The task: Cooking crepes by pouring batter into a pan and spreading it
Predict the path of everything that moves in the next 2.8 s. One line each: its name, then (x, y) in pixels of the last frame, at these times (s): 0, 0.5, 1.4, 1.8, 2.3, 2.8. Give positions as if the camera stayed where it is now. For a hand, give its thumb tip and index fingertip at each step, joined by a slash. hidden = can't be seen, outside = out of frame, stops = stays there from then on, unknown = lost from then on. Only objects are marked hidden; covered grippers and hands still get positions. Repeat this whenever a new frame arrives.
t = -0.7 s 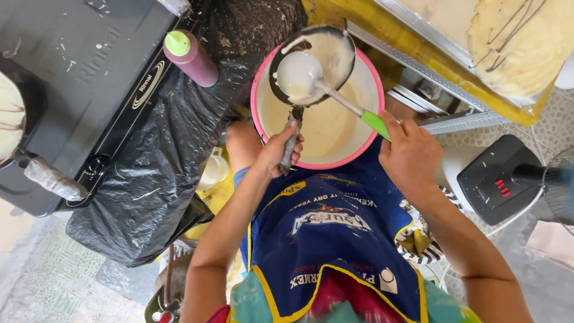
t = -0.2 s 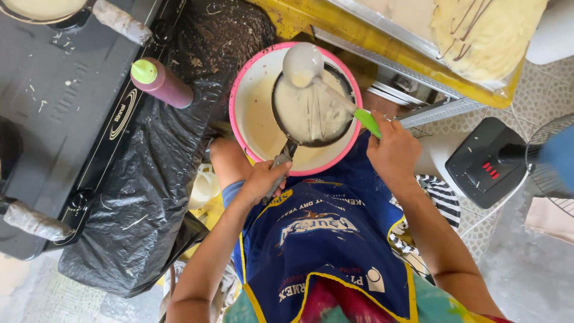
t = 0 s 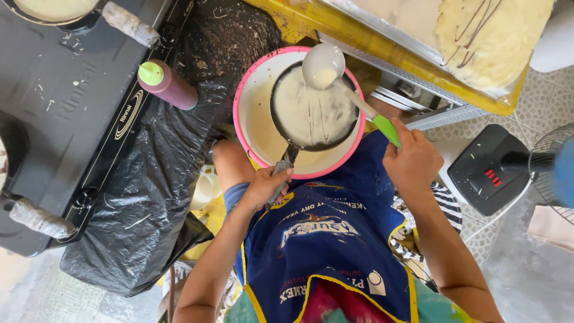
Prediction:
small black pan coated with batter: (314, 108) (284, 112) (310, 117) (303, 113) (287, 114) outside
ladle with green handle: (345, 90) (349, 116) (332, 159) (321, 156) (301, 151) (301, 151)
crepe pan with wrapped handle: (58, 11) (58, 11) (58, 11) (58, 11) outside outside
left hand: (292, 169)/(289, 180) (264, 166)/(248, 171) (269, 169)/(258, 163) (277, 165)/(265, 168) (278, 165)/(268, 174) (113, 45)/(136, 60)
right hand: (392, 144)/(393, 120) (385, 148)/(384, 134) (344, 173)/(344, 159) (284, 158)/(275, 150) (115, 14)/(136, 14) outside

